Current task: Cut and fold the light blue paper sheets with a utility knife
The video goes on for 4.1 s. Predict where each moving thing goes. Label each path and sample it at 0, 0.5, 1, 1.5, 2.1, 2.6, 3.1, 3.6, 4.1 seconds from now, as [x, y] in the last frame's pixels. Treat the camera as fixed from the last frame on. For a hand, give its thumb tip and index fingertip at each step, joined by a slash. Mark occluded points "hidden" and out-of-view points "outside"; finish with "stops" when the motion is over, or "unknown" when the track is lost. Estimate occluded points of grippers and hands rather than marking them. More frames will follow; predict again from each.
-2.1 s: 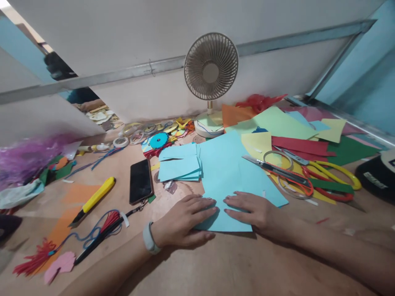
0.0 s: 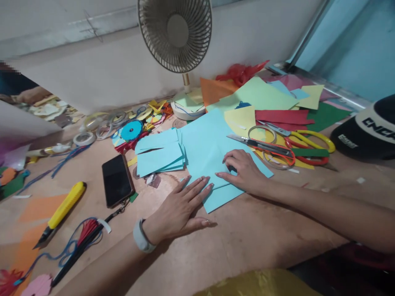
light blue paper sheet: [210, 176] [211, 172] [211, 173] [210, 171] [213, 174] [206, 181] [200, 183] [210, 178] [210, 177]
black and red utility knife: [265, 146] [265, 146] [265, 146] [265, 146] [265, 146] [265, 146] [265, 146] [250, 145] [246, 147]
right hand: [218, 172]/[228, 172] [219, 169]/[228, 169] [219, 169]/[226, 166] [220, 226]/[214, 184] [229, 211]/[224, 181] [232, 222]/[222, 186] [213, 229]/[206, 190] [253, 155]/[250, 145] [249, 150]/[237, 146]

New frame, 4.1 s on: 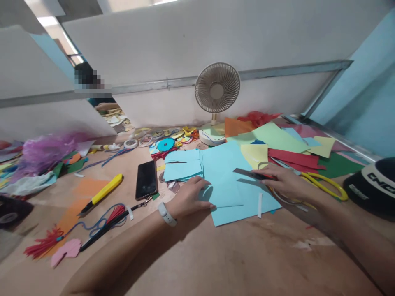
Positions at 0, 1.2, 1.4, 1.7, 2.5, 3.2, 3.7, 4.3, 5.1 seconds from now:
light blue paper sheet: [223, 193] [229, 195] [231, 198] [231, 199] [229, 198] [227, 198] [226, 197] stops
black and red utility knife: [257, 175] [261, 200] [261, 205] [261, 207] [256, 208] [251, 210] [246, 208] [251, 203] [246, 202]
left hand: [216, 208]/[213, 186] [220, 208]/[232, 197] [221, 211]/[233, 201] [221, 211]/[233, 203] [221, 209]/[232, 199] [222, 209]/[233, 199] [223, 208]/[232, 197] [215, 199]/[227, 191] [216, 199]/[227, 191]
right hand: [259, 178]/[250, 173] [264, 202]/[251, 199] [262, 212]/[250, 203] [260, 211]/[247, 204] [255, 212]/[252, 210] [253, 213]/[246, 211] [251, 210]/[244, 208] [253, 204]/[248, 202] [248, 205]/[242, 202]

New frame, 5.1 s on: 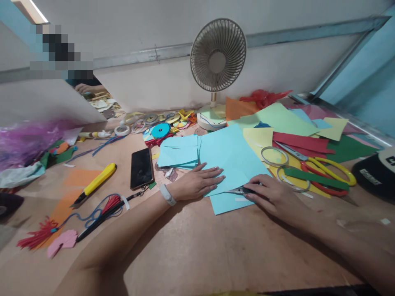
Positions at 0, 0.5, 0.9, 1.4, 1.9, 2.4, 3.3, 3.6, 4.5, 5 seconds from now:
light blue paper sheet: [228, 182] [227, 182] [226, 183] [226, 183] [226, 183] [228, 180] [228, 180] [230, 180] [226, 183] [211, 188]
black and red utility knife: [248, 190] [241, 192] [237, 194] [235, 195] [230, 195] [255, 161] [277, 165] stops
light blue paper strip: hidden hidden hidden hidden hidden hidden [266, 144] [274, 152] stops
left hand: [216, 187]/[227, 179] [215, 187]/[228, 179] [215, 187]/[227, 179] [215, 188]/[226, 180] [215, 188]/[226, 180] [219, 195]/[224, 175] [223, 196]/[220, 163] [223, 196]/[224, 173] [227, 205]/[223, 168] [200, 178]/[202, 182]
right hand: [250, 193]/[243, 190] [244, 194]/[239, 191] [241, 197]/[234, 193] [238, 197]/[231, 194] [231, 197]/[225, 195] [256, 166]/[251, 163] [279, 143]/[280, 148] [251, 163]/[247, 154] [241, 177]/[233, 161] [234, 216]/[213, 196]

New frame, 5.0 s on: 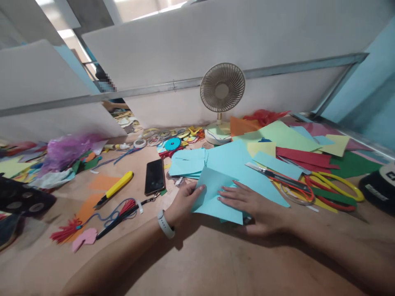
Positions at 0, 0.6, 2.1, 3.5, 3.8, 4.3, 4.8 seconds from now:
light blue paper sheet: [217, 196] [217, 204] [213, 200] [217, 199] [219, 198] [213, 200] [210, 199]
left hand: [207, 184]/[209, 191] [204, 237]/[219, 213] [200, 203]/[192, 210] [199, 209]/[215, 200] [209, 224]/[217, 200] [210, 232]/[217, 201] [197, 242]/[207, 204]
right hand: [238, 224]/[219, 203] [240, 213]/[223, 209] [229, 189]/[237, 198] [229, 189]/[235, 194] [229, 188]/[232, 185] [220, 222]/[213, 197] [231, 247]/[219, 194]

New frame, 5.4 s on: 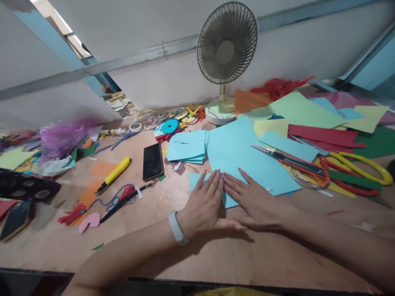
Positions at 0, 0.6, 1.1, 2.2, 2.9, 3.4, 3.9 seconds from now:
light blue paper sheet: [221, 189] [214, 186] [211, 186] [218, 184] stops
black and red utility knife: [289, 159] [289, 159] [289, 159] [275, 155] [260, 161] [256, 168] [257, 165]
left hand: [241, 237]/[225, 179] [223, 253]/[212, 184] [217, 261]/[211, 190] [213, 197]/[207, 171] [223, 201]/[213, 174] [223, 201]/[212, 172] [224, 199]/[211, 172]
right hand: [229, 223]/[218, 183] [229, 226]/[218, 182] [217, 244]/[210, 190] [273, 161]/[274, 154] [269, 165]/[252, 159] [266, 172]/[248, 167] [268, 171]/[251, 162]

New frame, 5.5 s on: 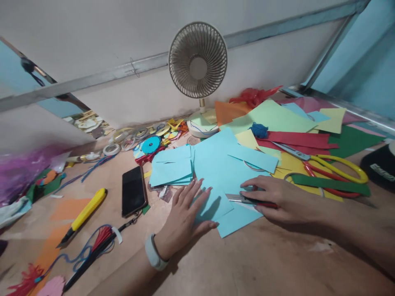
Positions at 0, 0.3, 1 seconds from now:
left hand: [216, 223]/[211, 192] [215, 223]/[222, 203] [156, 196]/[141, 178]
right hand: [257, 202]/[241, 197] [264, 202]/[259, 201] unknown

